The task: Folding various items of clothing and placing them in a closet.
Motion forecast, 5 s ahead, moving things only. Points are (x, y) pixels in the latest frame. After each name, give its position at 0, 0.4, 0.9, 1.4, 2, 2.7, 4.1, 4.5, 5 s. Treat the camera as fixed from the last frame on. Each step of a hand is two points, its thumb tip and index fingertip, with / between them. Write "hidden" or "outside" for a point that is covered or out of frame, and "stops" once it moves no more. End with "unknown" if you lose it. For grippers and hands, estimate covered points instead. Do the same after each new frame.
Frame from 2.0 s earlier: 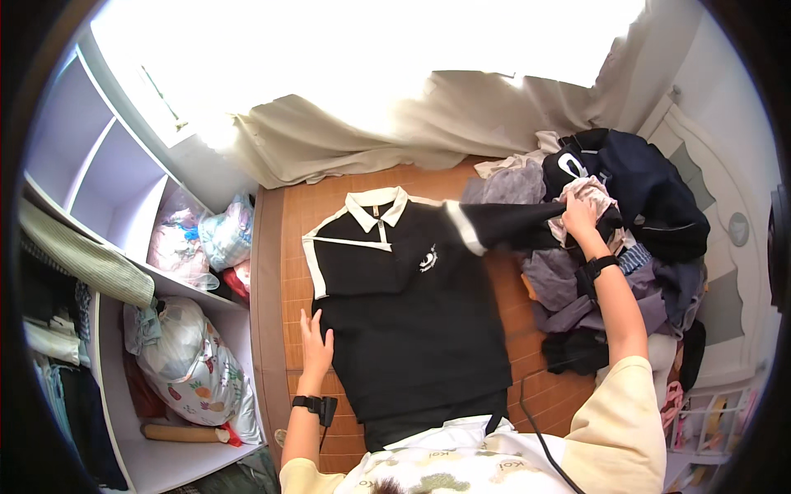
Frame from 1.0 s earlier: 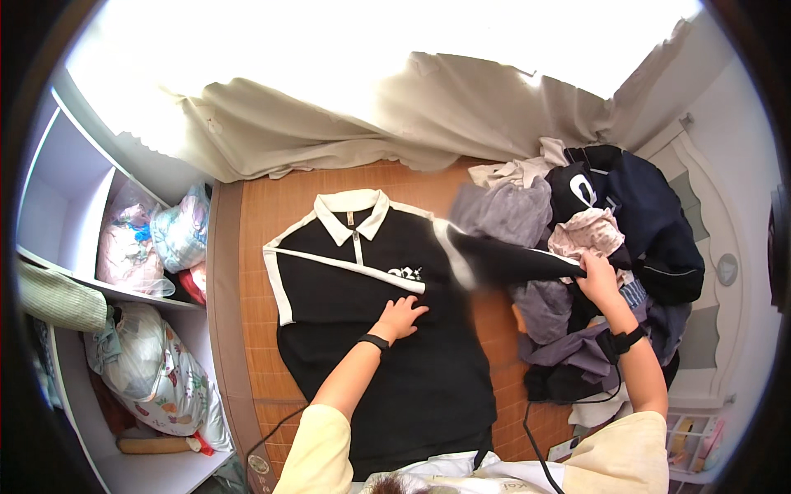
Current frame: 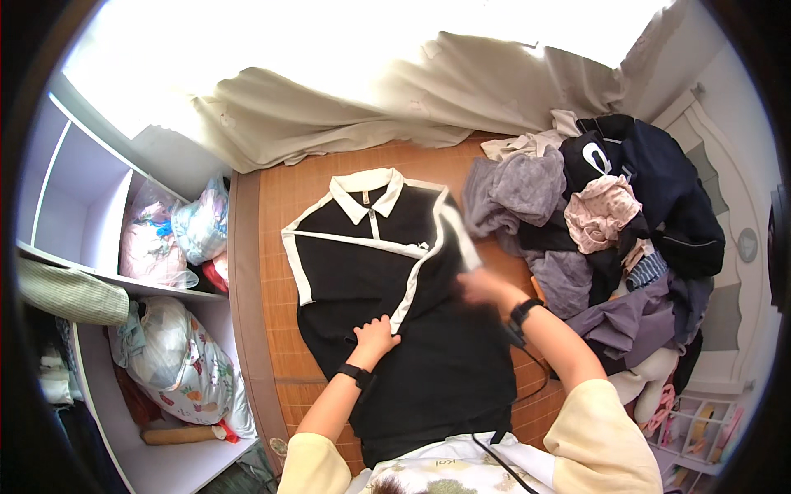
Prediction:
gray-purple fleece garment: (515, 191) (515, 191) (522, 187) (606, 175) (590, 179) stops
left hand: (398, 340)/(383, 323) (341, 305)/(337, 302) (355, 307)/(345, 294) (353, 305)/(343, 294) (350, 306)/(339, 298) (332, 290)/(323, 284) (337, 305)/(324, 302) (307, 299)/(303, 300) (294, 256)/(274, 245)
right hand: (461, 285)/(464, 286) (475, 259)/(464, 259) (505, 202)/(496, 217) (681, 178)/(677, 175) (525, 173)/(519, 152) (478, 196)/(479, 192) (497, 265)/(497, 261) (483, 256)/(480, 230) (452, 231)/(457, 206)

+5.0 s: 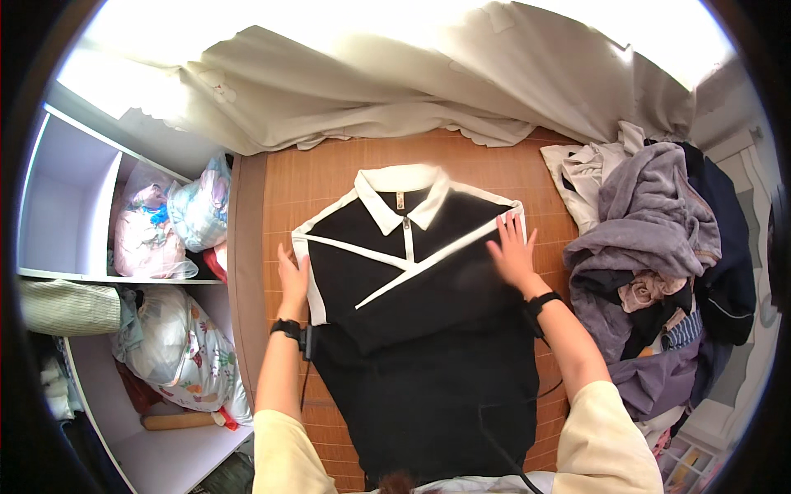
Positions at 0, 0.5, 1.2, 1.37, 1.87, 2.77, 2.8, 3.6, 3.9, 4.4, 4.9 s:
black polo shirt with white collar: (423, 331) (422, 328) (425, 275) (423, 283) (422, 319) (421, 268) (421, 268) (416, 261) stops
left hand: (304, 257)/(281, 242) (308, 238)/(304, 227) (298, 188)/(294, 181) (285, 237)/(282, 232) (324, 341)/(319, 331) (354, 215)/(343, 190) (354, 211)/(342, 186) (384, 287)/(376, 281) (379, 281)/(370, 278) (377, 276)/(363, 271) (374, 275)/(364, 274)
right hand: (492, 245)/(502, 217) (509, 216)/(514, 204) (522, 164)/(525, 155) (545, 210)/(548, 200) (539, 316)/(542, 298) (470, 213)/(476, 183) (469, 208)/(475, 179) (456, 281)/(457, 272) (458, 269)/(467, 266) (459, 264)/(469, 264) (458, 267)/(460, 279)

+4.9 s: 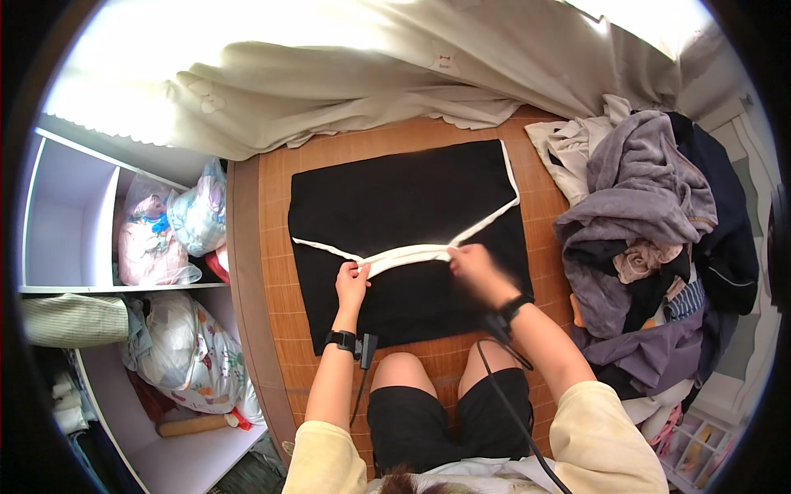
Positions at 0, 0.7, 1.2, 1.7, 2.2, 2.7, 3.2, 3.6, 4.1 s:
black polo shirt with white collar: (410, 245) (414, 248) (410, 250) (423, 309) (413, 268) stops
left hand: (368, 264)/(358, 265) (324, 335)/(312, 334) (304, 329)/(299, 325) (297, 375)/(294, 367) (283, 270)/(287, 265) (296, 277)/(287, 279) (285, 290)/(290, 297) (308, 286)/(297, 268) (312, 274)/(306, 270)
right hand: (449, 250)/(452, 263) (531, 299)/(538, 294) (538, 286)/(534, 291) (563, 319)/(560, 323) (539, 208)/(532, 216) (513, 218)/(527, 209) (539, 222)/(538, 227) (520, 236)/(519, 216) (505, 239)/(510, 230)

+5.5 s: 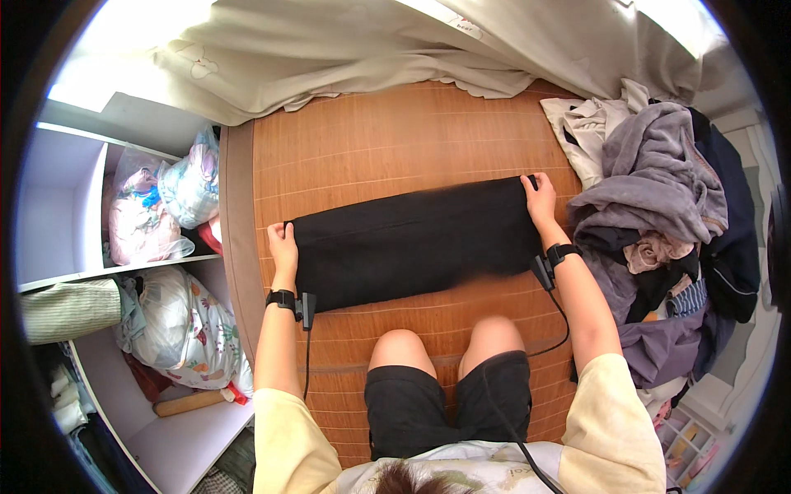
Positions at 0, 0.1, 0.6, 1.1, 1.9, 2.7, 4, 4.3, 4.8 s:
black polo shirt with white collar: (414, 243) (413, 243) (418, 243) (418, 243) (417, 238) (461, 229) (483, 228) (489, 230) (479, 231)
left hand: (288, 223)/(281, 224) (287, 226)/(280, 225) (420, 265)/(412, 226) (369, 254)/(351, 222) (316, 265)/(288, 258) (443, 241)/(423, 222) (468, 253)/(467, 207) (452, 211)/(438, 180) (422, 236)/(405, 236)
right hand: (522, 177)/(531, 177) (522, 176)/(532, 173) (420, 254)/(414, 223) (461, 235)/(457, 202) (482, 228)/(494, 193) (453, 232)/(431, 223) (486, 215)/(488, 184) (485, 212)/(488, 184) (466, 210)/(464, 177)

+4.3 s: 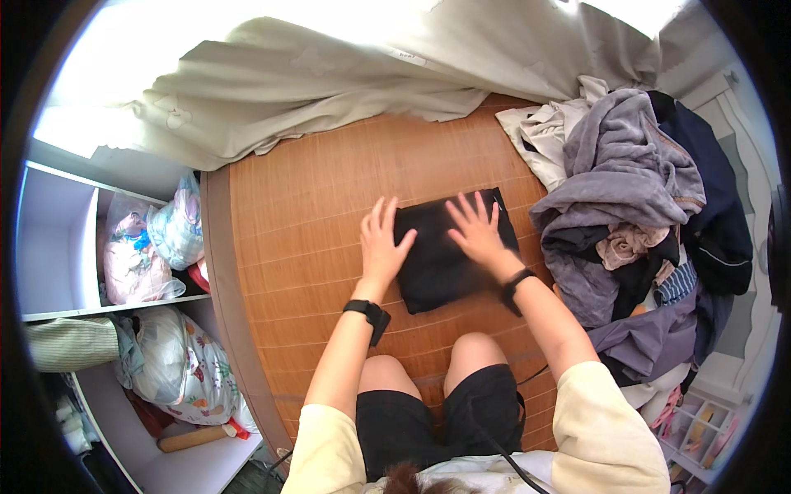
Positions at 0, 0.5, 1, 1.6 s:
black polo shirt with white collar: (455, 249) (446, 251) (418, 273) (419, 273)
left hand: (415, 235)/(398, 207) (390, 263)/(375, 265) (374, 302)/(358, 304) (391, 264)/(379, 251)
right hand: (451, 232)/(450, 204) (430, 232)/(424, 201) (479, 259)/(476, 231) (447, 268)/(450, 260)

